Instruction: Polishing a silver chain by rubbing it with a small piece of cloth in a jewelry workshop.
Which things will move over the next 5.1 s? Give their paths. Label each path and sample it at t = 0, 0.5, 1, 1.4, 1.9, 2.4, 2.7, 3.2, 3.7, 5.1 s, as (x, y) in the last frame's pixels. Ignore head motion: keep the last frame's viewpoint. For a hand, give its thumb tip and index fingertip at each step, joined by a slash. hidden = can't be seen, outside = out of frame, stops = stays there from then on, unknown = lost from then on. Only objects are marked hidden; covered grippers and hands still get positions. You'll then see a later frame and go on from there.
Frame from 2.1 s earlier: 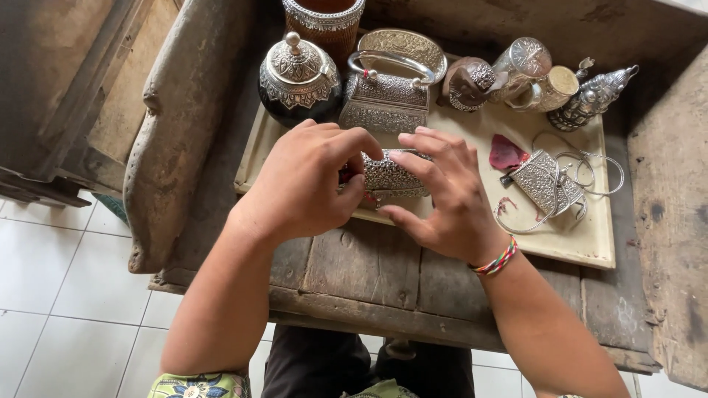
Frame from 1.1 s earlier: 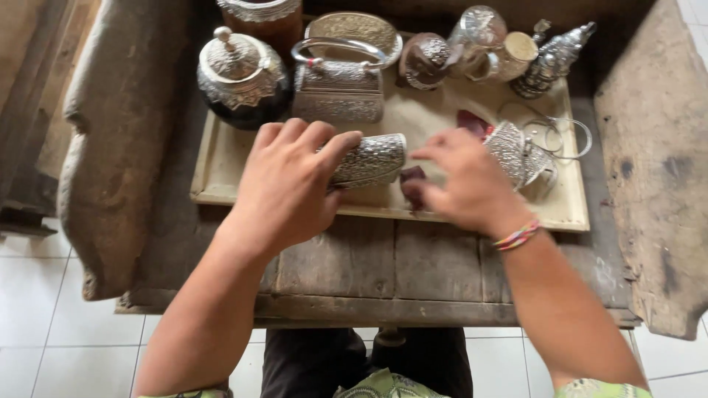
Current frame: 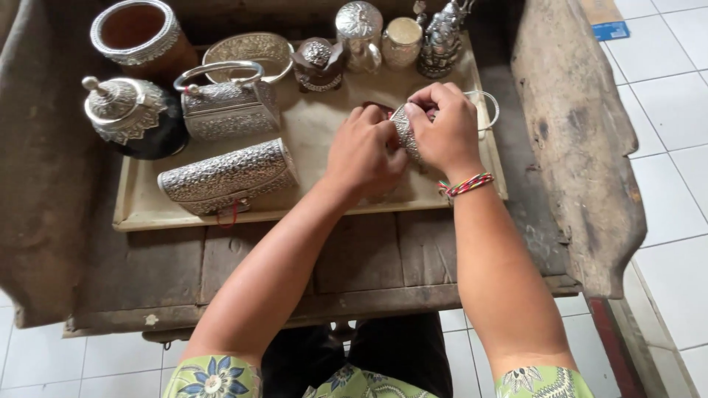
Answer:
long embossed silver clutch: (228, 178) (219, 181) (149, 178) (160, 177) stops
silver snake chain: (485, 111) (485, 111) (485, 111) (485, 111) (379, 147) (378, 113) (395, 112) (370, 134) (358, 138) (356, 138)
frayed maroon cloth strip: (431, 114) (418, 116) (417, 116) (406, 125) (425, 96) (323, 112) (321, 100) (317, 95) (304, 142) (275, 120)
left hand: (403, 153)/(388, 147) (295, 179)/(296, 168) (232, 185)/(234, 171) (332, 187)/(319, 173) (375, 156)/(372, 150) (341, 129)/(345, 114) (343, 145)/(351, 131) (326, 151)/(335, 150) (327, 147)/(326, 138) (319, 148)/(315, 142)
right hand: (411, 105)/(413, 100) (408, 105)/(409, 100) (409, 106)/(409, 101) (410, 103)/(408, 98) (439, 68)/(434, 68) (373, 132)/(361, 111) (378, 125)/(377, 111) (374, 133)/(355, 132) (351, 147)/(343, 156) (367, 152)/(355, 141)

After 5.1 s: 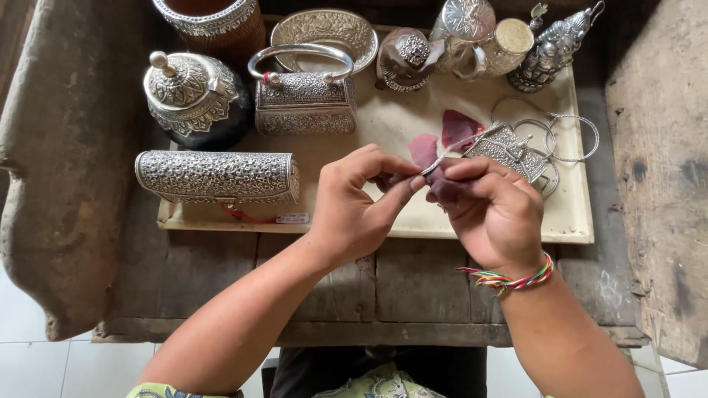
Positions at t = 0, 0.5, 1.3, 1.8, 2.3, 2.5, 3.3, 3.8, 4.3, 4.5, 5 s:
silver snake chain: (440, 158) (430, 158) (423, 167) (426, 135) (436, 161) (444, 156) (428, 182) (419, 186) (418, 194) (419, 197) (422, 201)
frayed maroon cloth strip: (434, 171) (418, 180) (426, 176) (425, 196) stops
small maroon polishing cloth: (459, 129) (459, 129) (459, 129) (458, 126) (477, 162) (456, 168) (430, 202) (426, 196) (439, 205) (448, 207) (458, 207)
left hand: (419, 178)/(417, 171) (417, 185)/(420, 179) (406, 177)/(402, 173) (391, 151)/(383, 146) (406, 171)/(401, 162) (420, 193)/(425, 185) (418, 185)/(427, 183) (410, 177)/(407, 189) (415, 192)/(405, 197) (419, 197)/(403, 212) (406, 199)/(392, 224)
right hand: (463, 183)/(453, 171) (428, 191)/(417, 169) (423, 176)/(415, 191) (433, 174)/(435, 152) (512, 148)/(523, 133) (479, 158)/(497, 143) (432, 185)/(426, 183) (428, 186)/(422, 182) (419, 196)/(415, 194) (424, 200)/(415, 204) (457, 196)/(448, 210)

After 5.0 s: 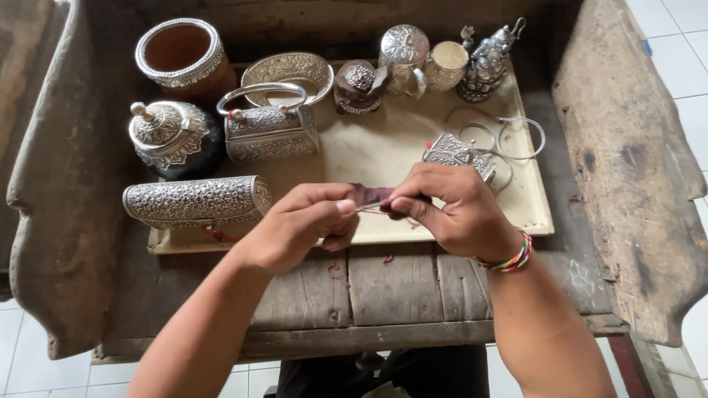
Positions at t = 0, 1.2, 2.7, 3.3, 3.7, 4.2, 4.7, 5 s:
silver snake chain: (372, 207) (379, 177) (375, 190) (422, 138) (350, 165) (383, 195) (391, 131) (378, 187)
small maroon polishing cloth: (395, 207) (430, 152) (399, 194) (514, 120) (416, 182) (415, 204) (499, 130) (427, 193)
small embossed silver purse: (459, 159) (449, 198) (443, 201) stops
left hand: (351, 204)/(342, 228) (320, 140)/(308, 145) (381, 196)/(376, 208) (345, 169)/(325, 196) (374, 184)/(374, 153) (371, 189)/(359, 221) (285, 136)/(313, 168) (349, 174)/(361, 148)
right hand: (393, 198)/(389, 211) (431, 141)/(426, 147) (404, 183)/(401, 197) (523, 107)/(516, 121) (424, 171)/(417, 176) (391, 197)/(387, 206) (504, 114)/(495, 130) (406, 177)/(402, 179)

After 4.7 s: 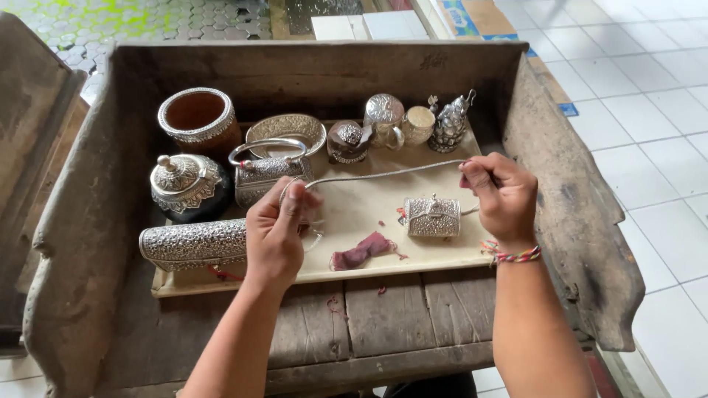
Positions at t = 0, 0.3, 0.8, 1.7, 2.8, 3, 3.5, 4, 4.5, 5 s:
silver snake chain: (382, 175) (373, 220) (370, 209) (361, 215) (378, 211) (365, 211) (361, 231) (360, 227) (365, 235) (370, 219)
small maroon polishing cloth: (466, 174) (415, 223) (431, 209) (385, 228) (390, 205) (386, 221) (374, 213) (372, 218) (373, 225) (376, 239)
left hand: (297, 180)/(319, 205) (349, 210)/(358, 188) (335, 205)/(332, 244) (368, 222)/(374, 237) (376, 223)/(371, 212) (366, 217)/(361, 197) (361, 217)/(355, 193) (372, 226)/(364, 211) (357, 217)/(370, 214) (361, 227)/(358, 224)
right hand: (468, 161)/(463, 173) (397, 211)/(393, 214) (417, 198)/(412, 207) (382, 214)/(374, 224) (400, 190)/(388, 187) (373, 214)/(369, 212) (377, 214)/(376, 208) (389, 214)/(371, 212) (389, 216)/(379, 225) (378, 226)/(372, 242)

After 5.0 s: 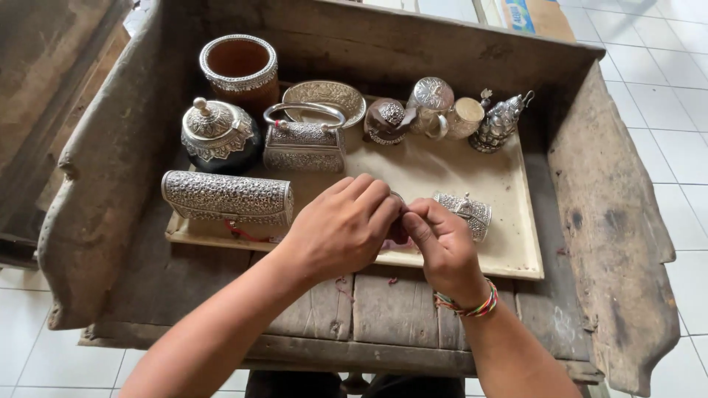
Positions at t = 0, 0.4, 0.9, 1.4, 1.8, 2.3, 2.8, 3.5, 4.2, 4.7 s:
silver snake chain: (399, 205) (367, 199) (358, 207) (383, 224) (366, 208) (379, 209) (387, 219) (390, 217) (387, 227) (382, 204)
small maroon polishing cloth: (400, 227) (393, 267) (423, 242) (407, 246) (404, 264) (465, 232) (436, 249) (423, 237) (401, 253) (447, 220)
left hand: (390, 211)/(387, 207) (377, 258)/(369, 263) (306, 195)/(297, 216) (372, 230)/(386, 200) (373, 232)/(354, 254) (341, 195)/(339, 198) (362, 211)/(344, 239) (366, 213)/(338, 231) (384, 241)/(361, 247) (346, 196)/(339, 205)
right hand: (405, 213)/(396, 229) (385, 248)/(395, 280) (421, 219)/(421, 252) (412, 234)/(409, 251) (405, 243)/(394, 265) (478, 214)/(461, 224) (431, 219)/(430, 259) (429, 219)/(428, 248) (403, 237)/(408, 264) (455, 202)/(451, 237)

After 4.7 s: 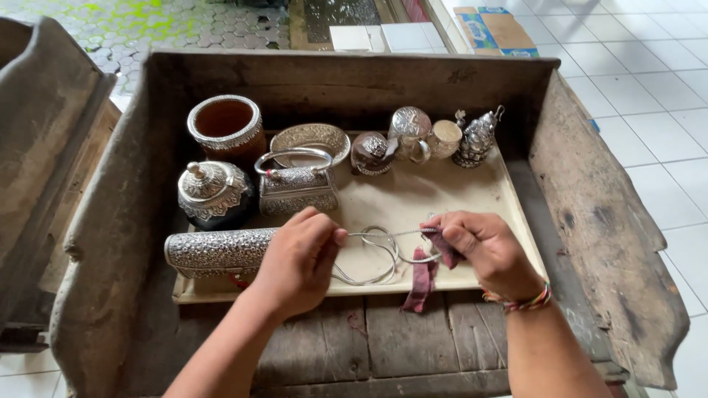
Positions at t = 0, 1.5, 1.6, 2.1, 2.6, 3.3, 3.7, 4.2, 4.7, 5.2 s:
silver snake chain: (378, 239) (421, 164) (416, 183) (399, 241) (389, 216) (381, 227) (397, 243) (389, 245) (411, 241) (397, 260)
small maroon polishing cloth: (442, 245) (468, 221) (469, 220) (415, 252) (469, 221) (454, 236) (434, 251) (433, 249) (425, 250) (407, 263)
left hand: (343, 236)/(337, 246) (386, 97)/(349, 165) (388, 123)/(356, 172) (402, 245)/(400, 249) (343, 211)/(328, 240) (340, 222)/(328, 252) (394, 256)/(395, 221) (374, 242)/(343, 265) (403, 265)/(400, 240) (393, 261)/(368, 278)
right hand: (447, 227)/(449, 261) (483, 205)/(469, 233) (487, 202)/(473, 230) (419, 233)/(424, 264) (480, 209)/(475, 228) (463, 230)/(458, 243) (444, 246)/(435, 255) (439, 242)/(436, 258) (434, 244)/(429, 251) (416, 261)/(399, 268)

